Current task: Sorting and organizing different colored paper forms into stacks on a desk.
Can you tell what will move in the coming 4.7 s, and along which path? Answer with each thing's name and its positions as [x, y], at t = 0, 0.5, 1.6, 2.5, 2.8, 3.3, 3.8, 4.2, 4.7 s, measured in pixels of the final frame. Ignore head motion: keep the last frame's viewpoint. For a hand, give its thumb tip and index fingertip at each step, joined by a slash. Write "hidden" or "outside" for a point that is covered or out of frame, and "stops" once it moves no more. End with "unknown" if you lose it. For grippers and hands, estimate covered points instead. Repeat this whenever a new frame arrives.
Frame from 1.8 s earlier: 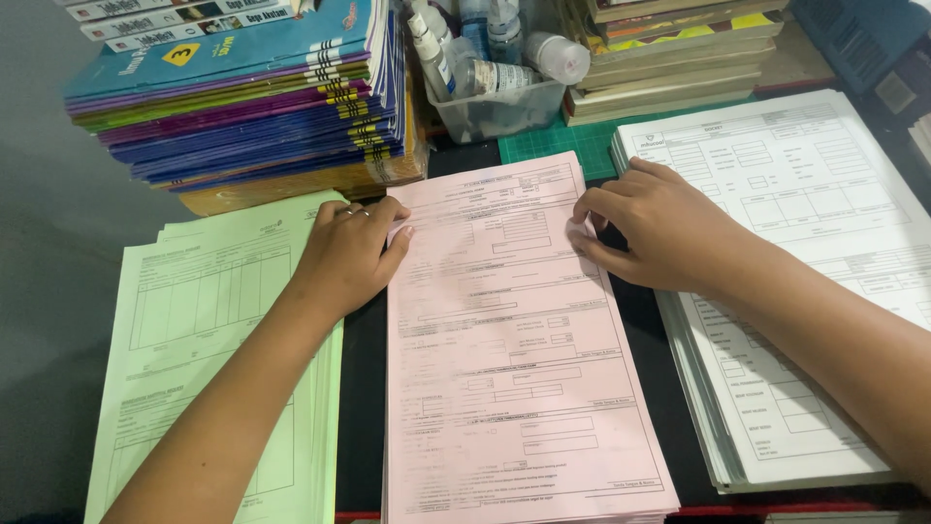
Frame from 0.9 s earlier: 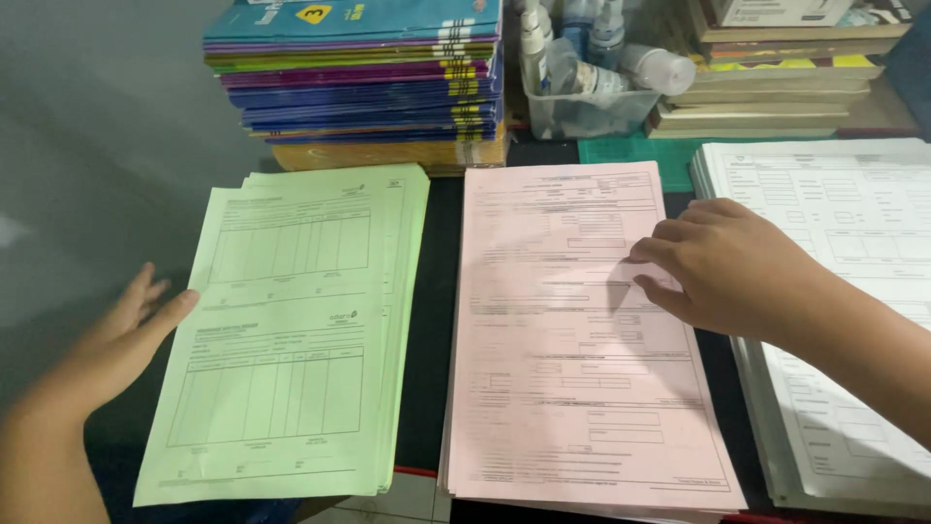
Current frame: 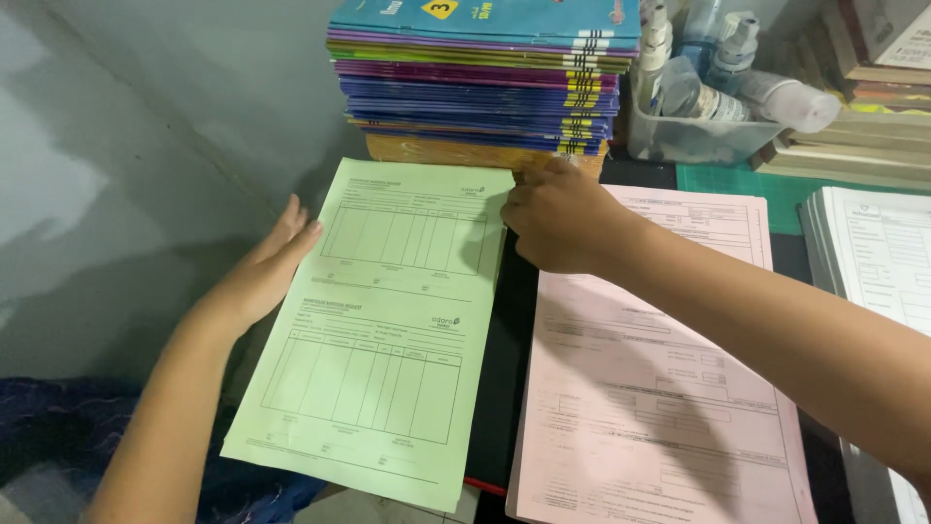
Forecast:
green paper forms: [381, 317] [387, 314] outside stops
left hand: [324, 229]/[291, 202] [316, 498]/[229, 335] [517, 481]/[558, 398] [537, 358]/[550, 325] [669, 444]/[724, 332] [792, 476]/[859, 376] [833, 465]/[901, 384] outside outside
right hand: [523, 228]/[526, 221] [530, 216]/[533, 216] outside/[789, 426] outside outside outside outside outside outside

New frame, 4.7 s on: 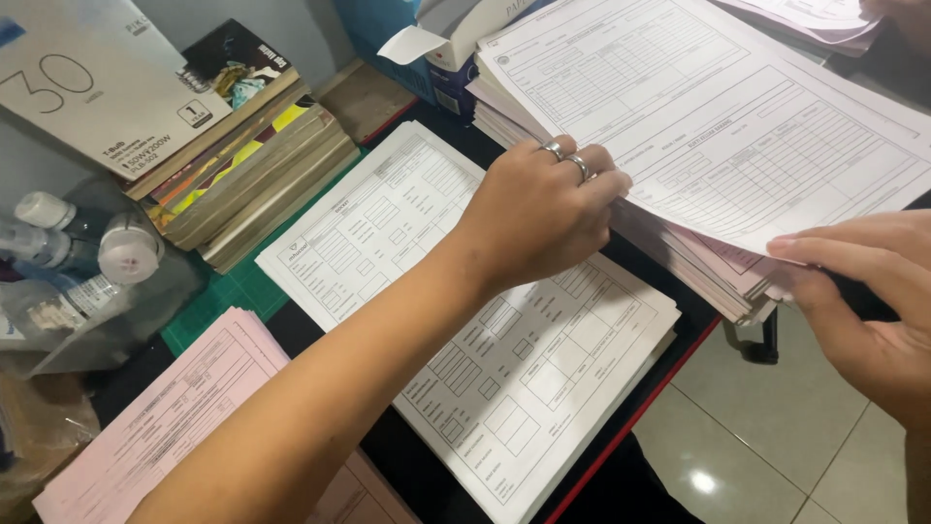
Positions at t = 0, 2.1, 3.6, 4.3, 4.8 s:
white form with round logos: [698, 124] [503, 313] [454, 307] [372, 318] [372, 318]
pink NIP checklist form: [720, 259] [720, 259] [720, 259] [661, 133] [506, 244]
left hand: [594, 182]/[600, 195] [398, 343]/[400, 397] [338, 360]/[292, 196] [359, 366]/[304, 201] [394, 400]/[392, 271]
right hand: [788, 253]/[776, 242] [729, 375]/[683, 307] [593, 439]/[550, 253] [715, 299]/[727, 223] [586, 419]/[531, 388]

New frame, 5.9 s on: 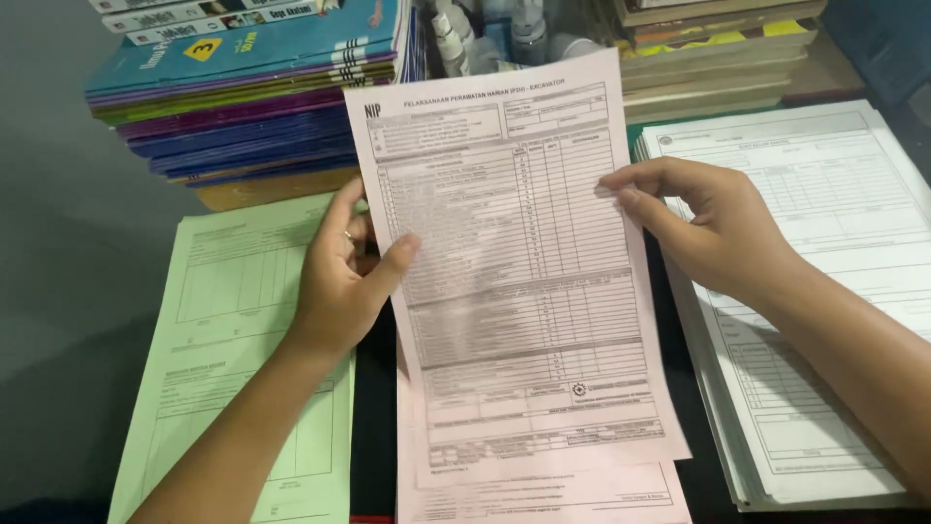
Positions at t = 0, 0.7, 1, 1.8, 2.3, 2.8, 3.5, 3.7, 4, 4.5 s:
pink NIP checklist form: [516, 269] [531, 335] stops
left hand: [414, 241]/[385, 174] [420, 255]/[393, 176] [409, 252]/[395, 197] [412, 254]/[411, 208] [427, 270]/[413, 246] [426, 264]/[413, 239] [408, 251]/[390, 258] [409, 249]/[388, 259] [421, 270]/[386, 306] [422, 275]/[385, 319]
right hand: [627, 194]/[607, 187] [615, 244]/[603, 237] [615, 243]/[601, 234] [614, 257]/[589, 231] [613, 261]/[588, 232] [618, 263]/[593, 237] [621, 259]/[596, 236] [617, 260]/[593, 235] [613, 265]/[581, 223] [614, 266]/[582, 232]

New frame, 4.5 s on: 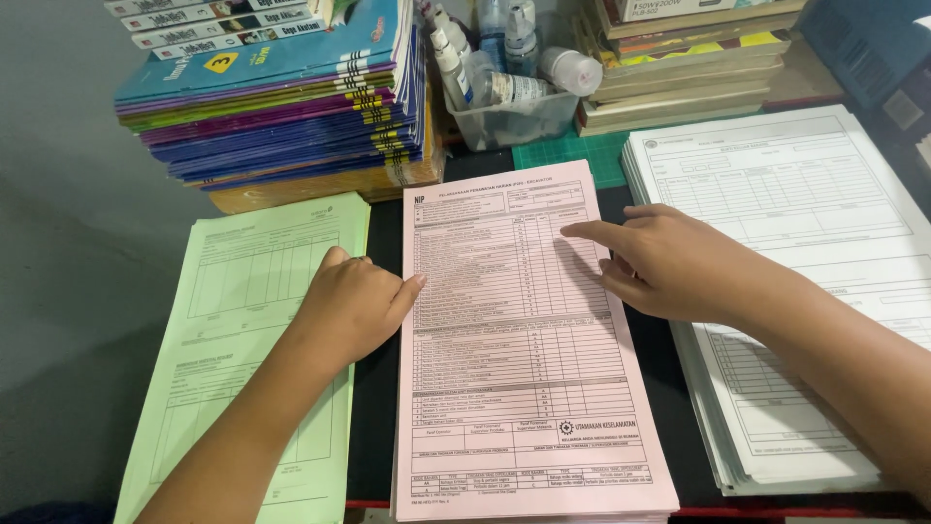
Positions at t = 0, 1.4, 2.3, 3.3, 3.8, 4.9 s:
pink NIP checklist form: [521, 335] [521, 347] [547, 353] [535, 355] [523, 342] [526, 342]
left hand: [420, 280]/[385, 322] [666, 510]/[656, 482] [667, 522]/[705, 389] [476, 316]/[394, 250] [478, 288]/[409, 199] [470, 282]/[415, 218]
right hand: [601, 269]/[571, 238] [616, 223]/[608, 223] [614, 241]/[600, 234] [604, 257]/[601, 236] [606, 256]/[602, 236] [612, 250]/[591, 227]

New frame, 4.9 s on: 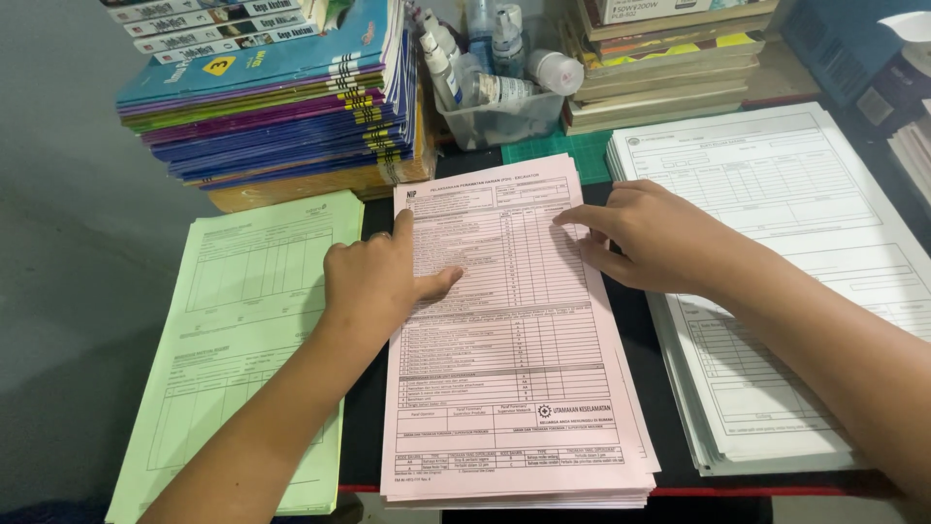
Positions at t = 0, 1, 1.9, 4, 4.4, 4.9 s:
pink NIP checklist form: [506, 332] [507, 331] [507, 331] [602, 279] stops
white form with two tables: hidden hidden hidden outside outside [826, 256]
left hand: [455, 276]/[403, 216] [456, 272]/[406, 231] [456, 273]/[405, 225] [850, 273]/[922, 277] [887, 283]/[868, 279] [689, 304]/[713, 209]
right hand: [585, 244]/[566, 224] [576, 257]/[564, 231] [576, 257]/[563, 225] outside outside [909, 396]/[857, 348]

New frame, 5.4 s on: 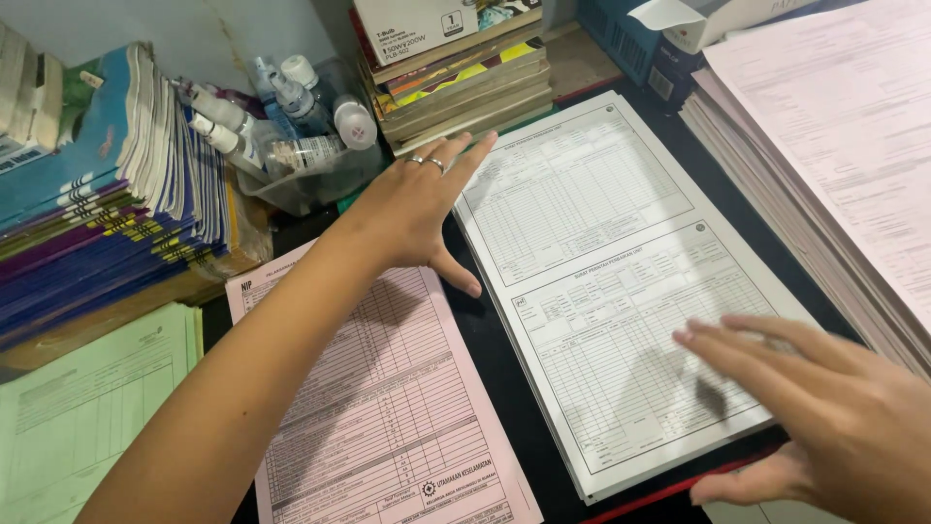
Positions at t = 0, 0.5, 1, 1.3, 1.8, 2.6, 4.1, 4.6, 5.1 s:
white form with two tables: [618, 284] [619, 277] [620, 279] [615, 272] [616, 268] [610, 270] [641, 308] stops
pink form with faint print: [851, 138] [851, 138] [851, 138] [851, 138] [851, 138] [851, 138] [851, 138] outside [819, 220]
left hand: [474, 302]/[491, 136] [480, 287]/[512, 121] [541, 233]/[544, 99] [682, 176]/[687, 147] [673, 155]/[662, 150] [530, 125]/[568, 99] [457, 194]/[511, 103] [786, 251]/[799, 225] [722, 223]/[730, 198]
right hand: [687, 502]/[687, 331] [716, 458]/[741, 261] [753, 379]/[761, 224] [698, 376]/[725, 240] [701, 354]/[734, 256] [690, 456]/[699, 279] [817, 382]/[903, 262] outside [827, 406]/[844, 309]

